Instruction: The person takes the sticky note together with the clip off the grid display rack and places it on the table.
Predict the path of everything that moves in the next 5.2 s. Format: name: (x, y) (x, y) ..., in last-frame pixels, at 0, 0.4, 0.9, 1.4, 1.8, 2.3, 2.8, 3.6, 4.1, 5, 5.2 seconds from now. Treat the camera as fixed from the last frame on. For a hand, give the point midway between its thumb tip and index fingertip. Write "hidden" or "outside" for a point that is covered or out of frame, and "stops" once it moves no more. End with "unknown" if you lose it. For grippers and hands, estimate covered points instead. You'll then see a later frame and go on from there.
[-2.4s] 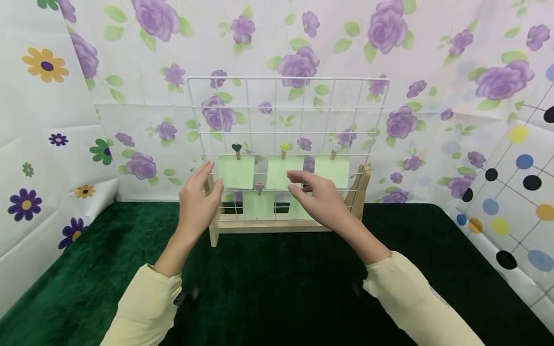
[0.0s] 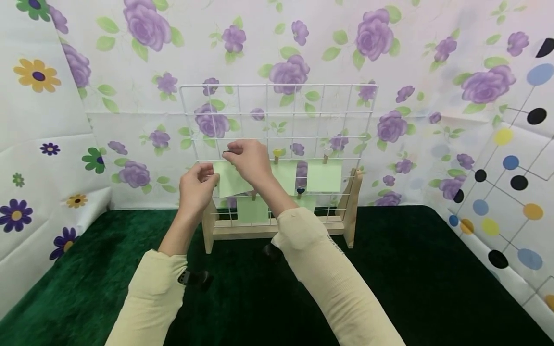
light green sticky note: (232, 181) (233, 180) (232, 180) (230, 180) (231, 180) (233, 186) (225, 193) (210, 242) (199, 254) (173, 269) (175, 277)
green heart wooden clip: (229, 153) hidden hidden hidden hidden (229, 147) (241, 164) (284, 207) (309, 222) (363, 242) (369, 246)
left hand: (214, 170) (215, 168) (214, 167) (214, 168) (215, 168) (215, 176) (207, 181) (200, 221) (189, 233) (165, 251) (164, 257)
right hand: (223, 151) (222, 155) (222, 154) (222, 151) (223, 148) (223, 147) (235, 164) (277, 205) (303, 218) (353, 232) (359, 236)

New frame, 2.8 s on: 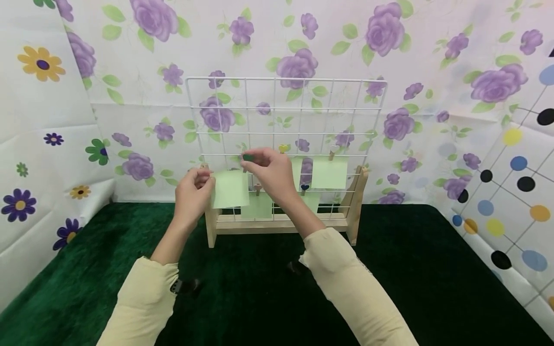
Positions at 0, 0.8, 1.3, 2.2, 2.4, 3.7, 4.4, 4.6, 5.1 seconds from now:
light green sticky note: (230, 188) (216, 237) (206, 249) (179, 262) (181, 271) (179, 262) (177, 264) (177, 264) (171, 266)
green heart wooden clip: (248, 160) (290, 203) (315, 219) (367, 240) (374, 244) (377, 250) stops
left hand: (212, 175) (205, 215) (193, 228) (168, 245) (168, 251) (166, 246) (164, 248) (163, 247) (171, 229)
right hand: (241, 159) (282, 202) (307, 215) (357, 230) (363, 234) (367, 241) (367, 237) (368, 234) (370, 213)

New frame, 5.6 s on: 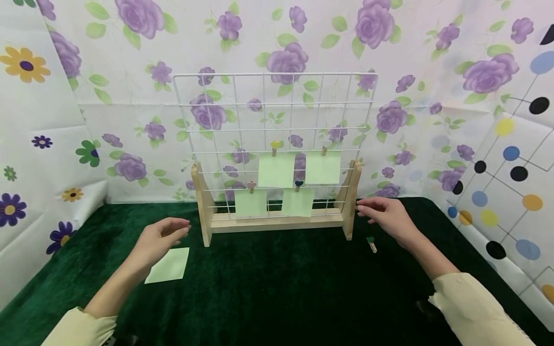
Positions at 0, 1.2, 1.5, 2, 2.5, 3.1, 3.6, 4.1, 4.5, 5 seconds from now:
left hand: (188, 223) (237, 184) (244, 178) (252, 169) (257, 162) stops
right hand: (353, 204) (316, 175) (303, 169) (284, 152) (274, 143) (268, 143) stops

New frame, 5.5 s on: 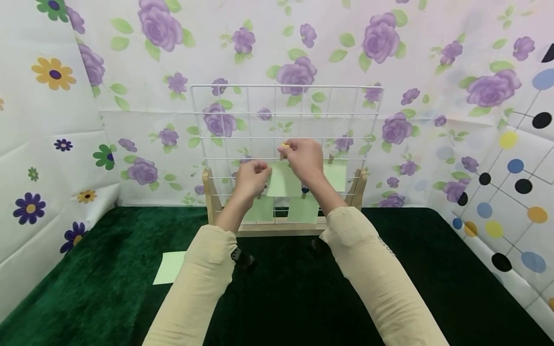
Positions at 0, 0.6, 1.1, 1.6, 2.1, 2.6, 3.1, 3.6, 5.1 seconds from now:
light green sticky note: (284, 180) (281, 181) (271, 185) (257, 203) (249, 226) (234, 241) (223, 251) (214, 256) (215, 263)
yellow heart wooden clip: (284, 149) (283, 150) (292, 165) (308, 181) (322, 204) (349, 223) (374, 235) (385, 247) (385, 251)
left hand: (267, 169) (268, 165) (252, 172) (242, 184) (233, 209) (221, 222) (210, 235) (200, 239) (204, 247)
right hand: (276, 149) (276, 147) (284, 164) (300, 178) (315, 199) (340, 216) (364, 225) (375, 238) (374, 243)

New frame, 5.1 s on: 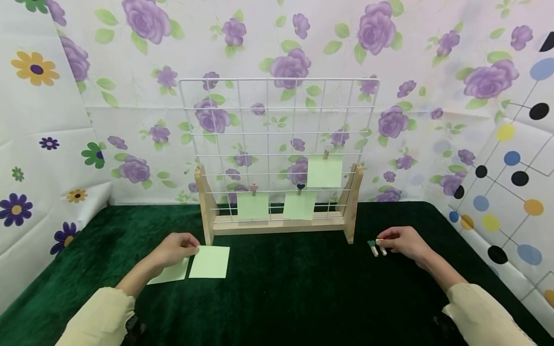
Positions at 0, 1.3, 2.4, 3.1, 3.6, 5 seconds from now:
left hand: (198, 246) (190, 238) (231, 221) (266, 195) (290, 174) (308, 165)
right hand: (371, 239) (376, 232) (364, 205) (340, 162) (332, 151) (318, 148)

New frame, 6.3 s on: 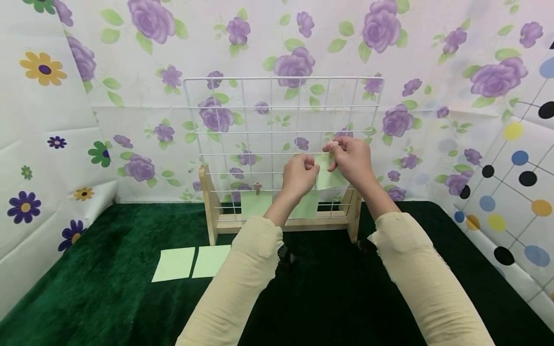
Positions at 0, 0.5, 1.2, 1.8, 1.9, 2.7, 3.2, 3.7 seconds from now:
light green sticky note: (330, 175) (329, 184) (309, 198) (306, 212) (303, 215) (270, 238) (255, 250) (251, 255)
white heart wooden clip: (333, 145) (333, 144) (338, 162) (344, 184) (346, 187) (368, 219) (387, 226) (396, 235)
left hand: (312, 166) (312, 176) (296, 187) (286, 199) (283, 203) (252, 223) (240, 234) (235, 238)
right hand: (321, 145) (323, 142) (326, 158) (335, 182) (336, 185) (358, 214) (376, 220) (385, 229)

